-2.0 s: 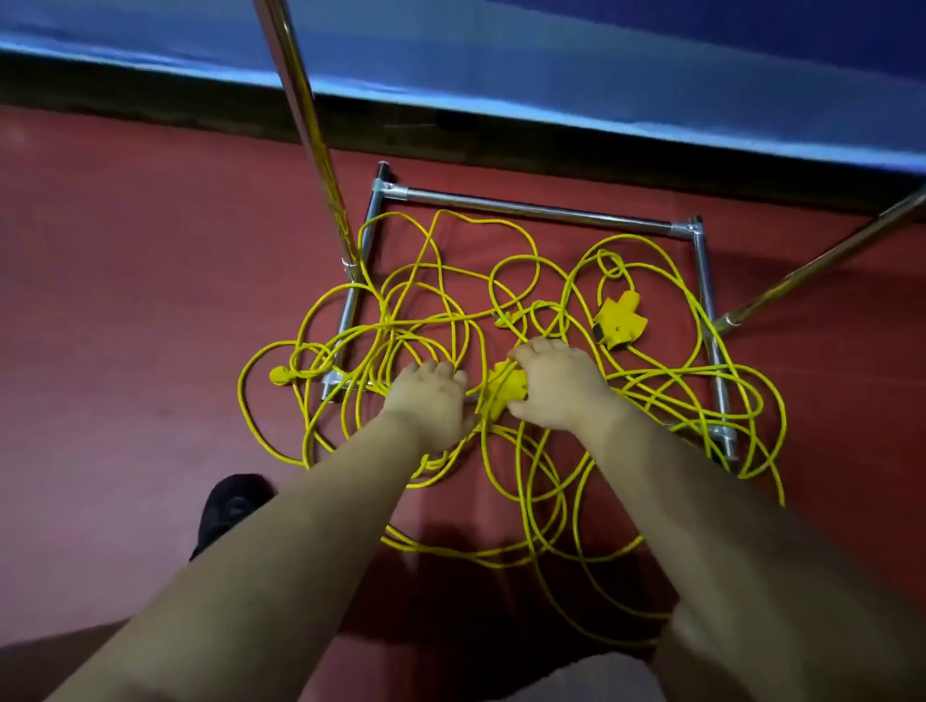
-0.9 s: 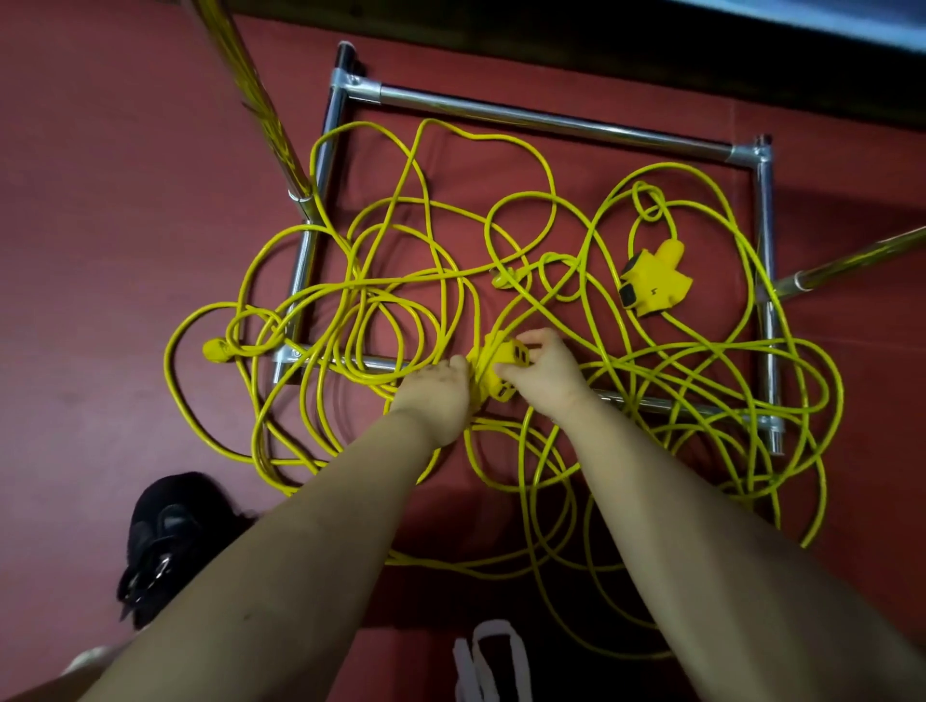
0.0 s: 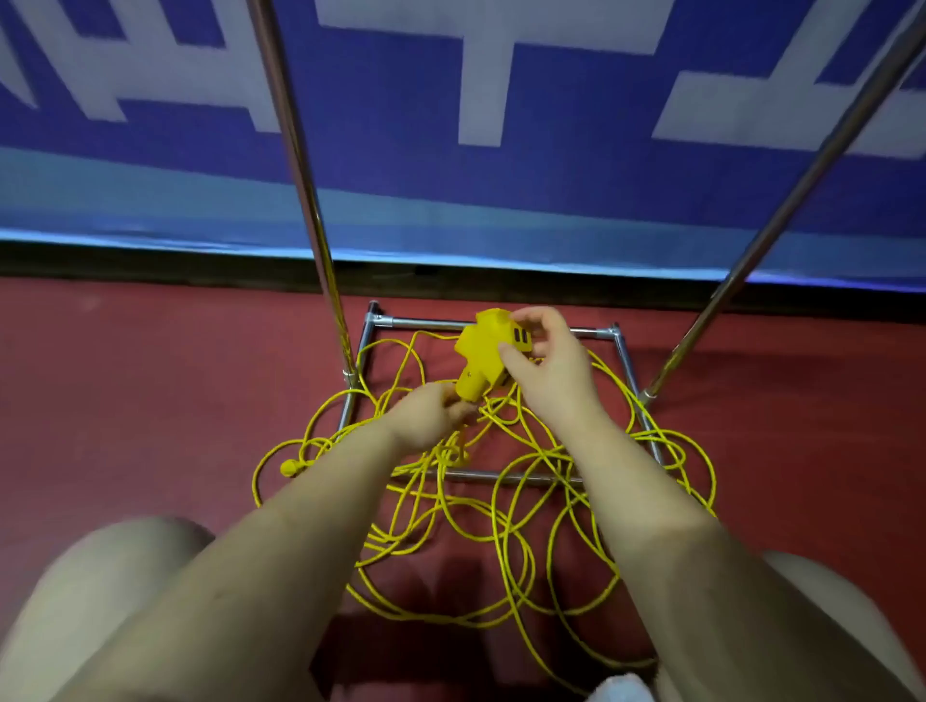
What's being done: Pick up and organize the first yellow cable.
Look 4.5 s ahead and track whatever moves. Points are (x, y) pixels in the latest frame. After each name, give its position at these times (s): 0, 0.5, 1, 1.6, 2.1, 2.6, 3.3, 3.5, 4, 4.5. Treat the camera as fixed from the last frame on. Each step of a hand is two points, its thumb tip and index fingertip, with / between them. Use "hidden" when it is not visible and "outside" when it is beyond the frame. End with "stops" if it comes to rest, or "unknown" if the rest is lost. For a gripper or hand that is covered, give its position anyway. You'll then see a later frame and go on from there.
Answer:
yellow extension cable with multi-socket head: (488, 347) (582, 314) (635, 271) (523, 327) (461, 390) (498, 417) (525, 368) (521, 383) (515, 366) (498, 353)
left hand: (475, 406)/(471, 416) (539, 358)/(515, 373) (487, 373)/(469, 385) (481, 305)/(490, 318) (491, 297)/(486, 344) (500, 308)/(518, 336) (493, 316)/(510, 350) (505, 316)/(517, 345) (500, 334)/(501, 357) (486, 317)/(478, 342)
right hand: (499, 344)/(509, 318) (580, 318)/(611, 288) (603, 287)/(683, 235) (520, 330)/(545, 276) (514, 342)/(512, 336) (559, 297)/(554, 299) (584, 297)/(570, 311) (576, 302)/(562, 311) (561, 306)/(559, 311) (579, 310)/(560, 313)

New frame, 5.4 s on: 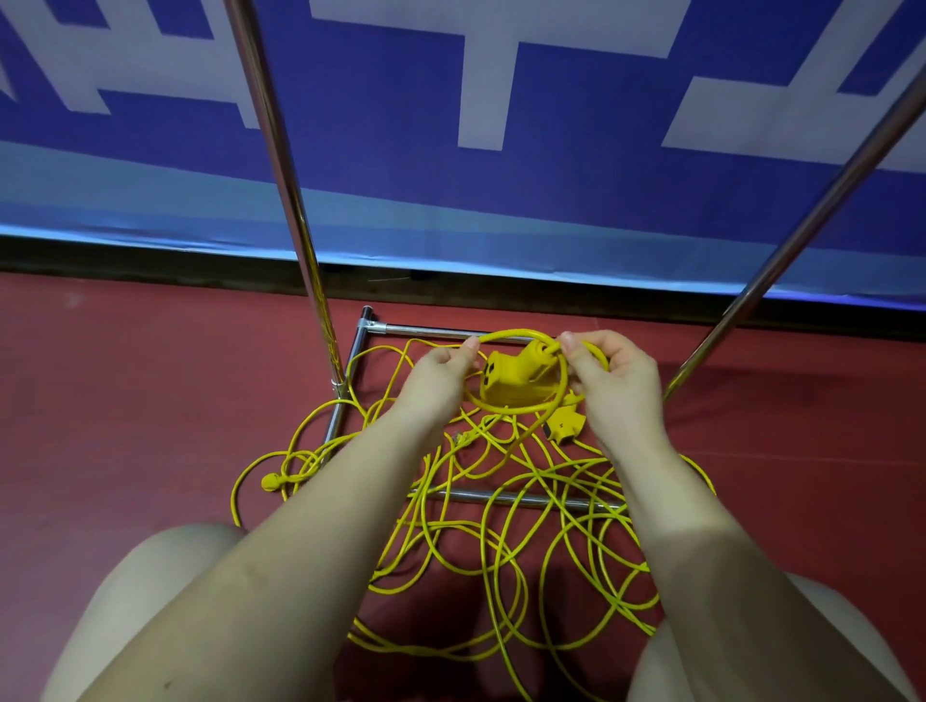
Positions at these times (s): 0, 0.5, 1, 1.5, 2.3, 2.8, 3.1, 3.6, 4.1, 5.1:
yellow extension cable with multi-socket head: (518, 375) (490, 358) (583, 282) (665, 328) (456, 481) (463, 453) (454, 457) (455, 474) (446, 444) (427, 438)
left hand: (482, 332)/(486, 362) (450, 329)/(451, 344) (448, 323)/(451, 339) (474, 461)/(483, 451) (514, 402)/(526, 423) (519, 352)/(534, 361) (501, 335)/(513, 327) (516, 429)/(493, 448) (488, 330)/(499, 345) (472, 278)/(484, 296)
right hand: (562, 332)/(560, 341) (556, 341)/(553, 326) (616, 308)/(606, 324) (650, 335)/(625, 352) (545, 377)/(536, 372) (549, 346)/(519, 375) (517, 419)/(514, 419) (598, 309)/(593, 311) (508, 403)/(505, 406) (488, 400)/(481, 401)

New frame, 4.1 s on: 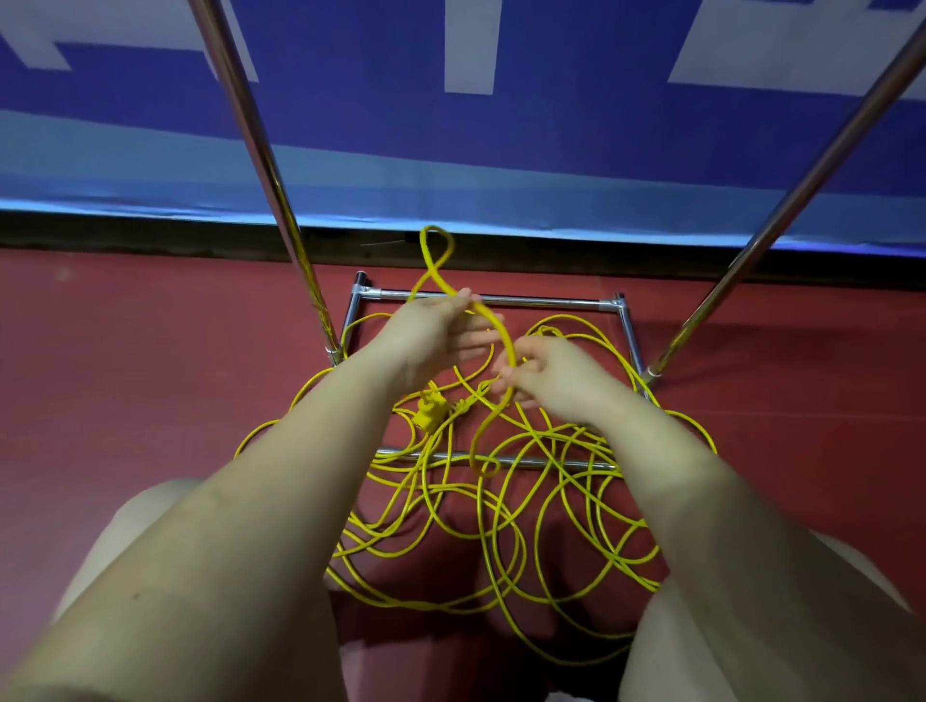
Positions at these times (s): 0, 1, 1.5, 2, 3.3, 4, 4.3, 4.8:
yellow extension cable with multi-socket head: (431, 408) (410, 403) (417, 416) (410, 409) (413, 404) (418, 407) (415, 406) (421, 436)
left hand: (472, 289)/(485, 304) (450, 232)/(464, 252) (528, 345)/(531, 365) (470, 279)/(479, 297) (478, 254)/(495, 263) (511, 292)/(520, 296) (481, 240)/(491, 232) (518, 368)/(502, 383)
right hand: (494, 365)/(491, 368) (474, 362)/(468, 363) (564, 261)/(553, 273) (479, 362)/(484, 348) (494, 340)/(495, 353) (537, 313)/(531, 305) (509, 350)/(513, 356) (606, 246)/(599, 252)

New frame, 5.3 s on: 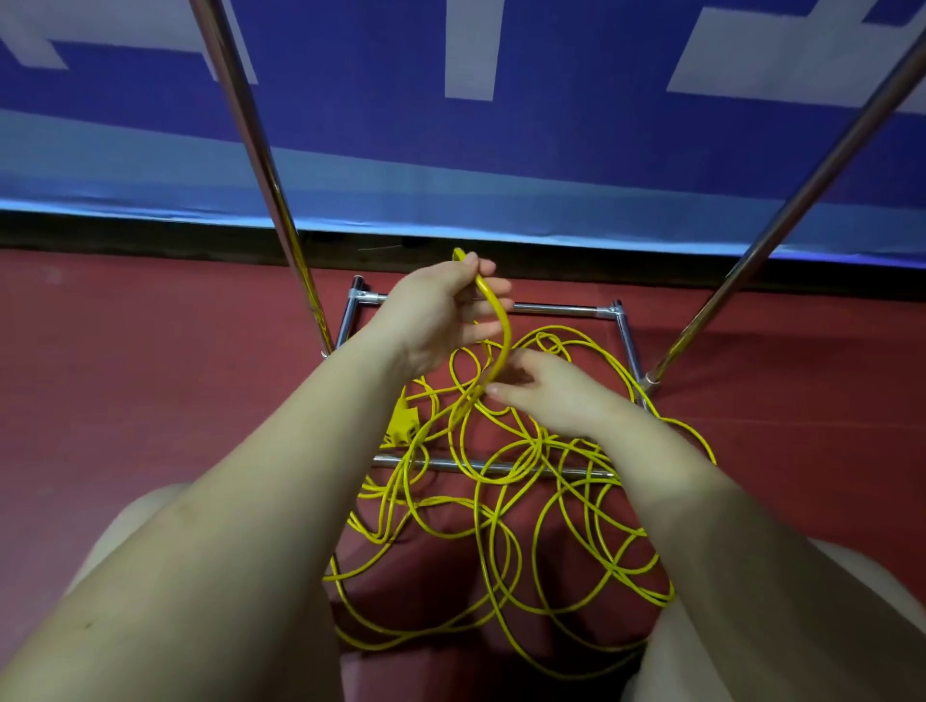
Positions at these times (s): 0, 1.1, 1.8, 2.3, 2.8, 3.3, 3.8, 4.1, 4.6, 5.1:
yellow extension cable with multi-socket head: (402, 424) (404, 430) (413, 449) (403, 427) (407, 431) (402, 427) (396, 428) (389, 428) (369, 434) (369, 437)
left hand: (476, 252)/(496, 267) (461, 268)/(473, 279) (518, 402)/(522, 419) (476, 260)/(492, 262) (500, 350)/(495, 374) (466, 284)/(477, 309) (458, 315)/(473, 320) (434, 389)/(407, 402) (365, 370)/(357, 394) (350, 425)/(340, 432)
right hand: (480, 390)/(484, 382) (487, 394)/(492, 383) (631, 256)/(612, 264) (499, 356)/(501, 369) (622, 242)/(597, 246) (459, 400)/(461, 380) (466, 359)/(456, 374) (457, 334)/(439, 353) (423, 322)/(403, 337) (455, 301)/(437, 311)

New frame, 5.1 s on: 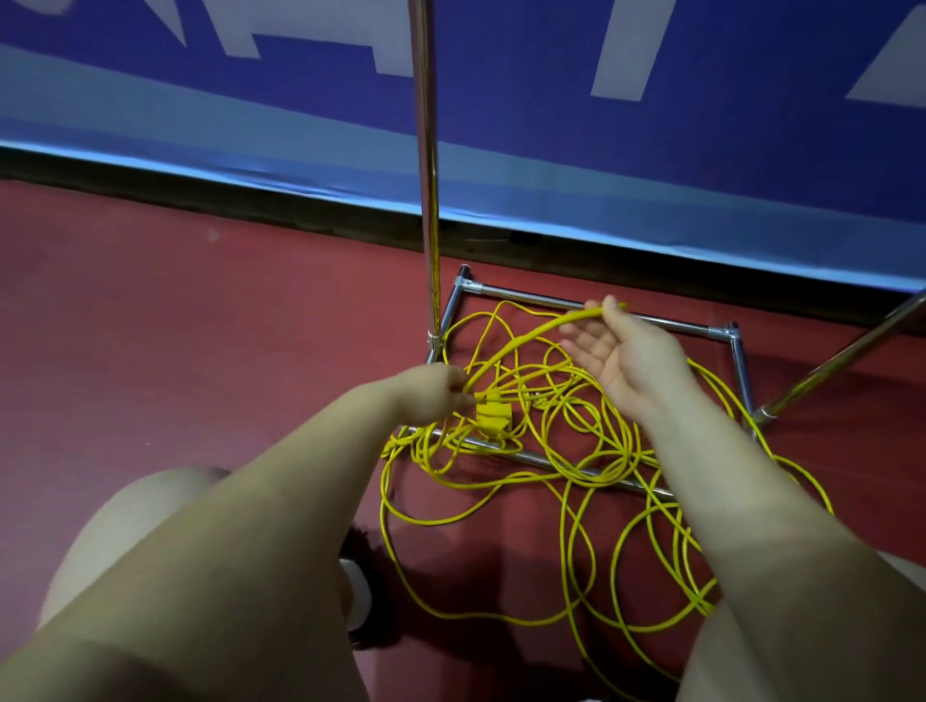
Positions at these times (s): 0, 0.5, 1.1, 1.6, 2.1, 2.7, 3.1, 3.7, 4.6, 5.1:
yellow extension cable with multi-socket head: (493, 415) (488, 409) (481, 408) (483, 401) (480, 401) (482, 410) (476, 411) (479, 406) (526, 428) (530, 420)
left hand: (472, 401)/(460, 406) (488, 399)/(472, 408) (451, 395)/(451, 411) (443, 368)/(448, 383) (395, 412)/(396, 420) (404, 407)/(409, 403) (384, 414)/(393, 418) (352, 428)/(360, 439) (620, 371)/(613, 393) (604, 259)/(628, 268)
right hand: (601, 297)/(584, 306) (491, 368)/(488, 365) (480, 359)/(477, 358) (471, 357)/(474, 379) (471, 362)/(475, 376) (463, 359)/(474, 367) (457, 369)/(469, 375) (468, 375)/(482, 378) (728, 276)/(719, 294) (597, 389)/(593, 397)

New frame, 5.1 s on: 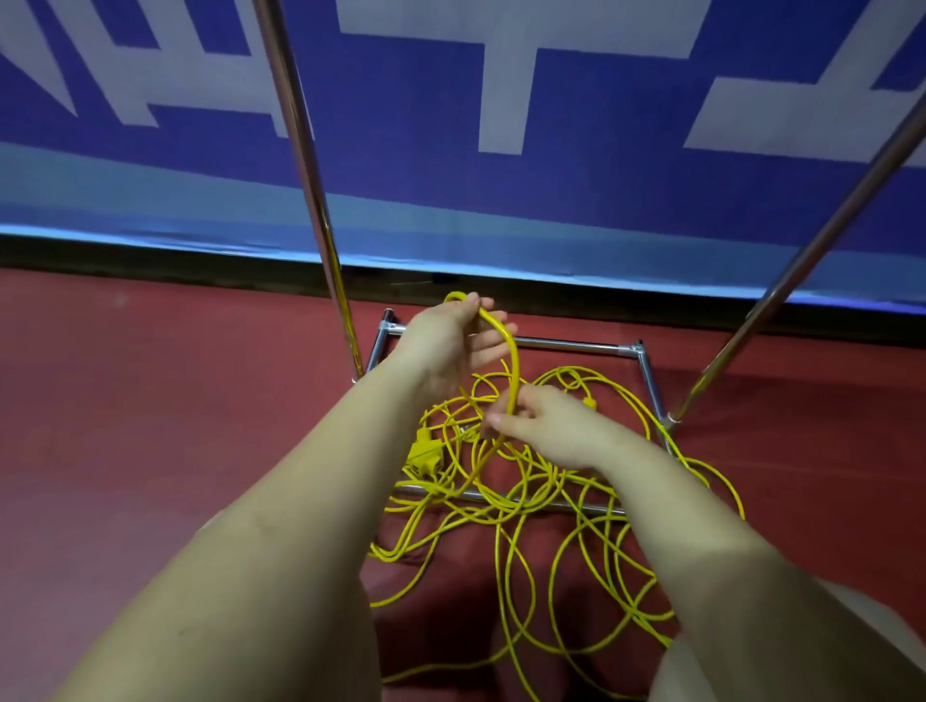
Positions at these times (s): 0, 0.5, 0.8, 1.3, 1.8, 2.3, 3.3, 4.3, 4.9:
yellow extension cable with multi-socket head: (424, 453) (433, 450) (428, 438) (433, 442) (441, 444) (444, 449) (439, 450) stops
left hand: (476, 295)/(495, 302) (545, 384)/(534, 406) (513, 323)/(524, 336) (552, 358)/(570, 375) (511, 309)/(524, 312) (567, 361)/(569, 400) (542, 427)/(557, 427) (525, 387)/(514, 397) (460, 287)/(481, 296)
right hand: (484, 415)/(483, 423) (623, 270)/(609, 282) (543, 323)/(533, 324) (595, 299)/(586, 307) (526, 402)/(520, 388) (571, 302)/(565, 308) (622, 294)/(609, 299) (631, 282)/(611, 287) (502, 398)/(501, 384)

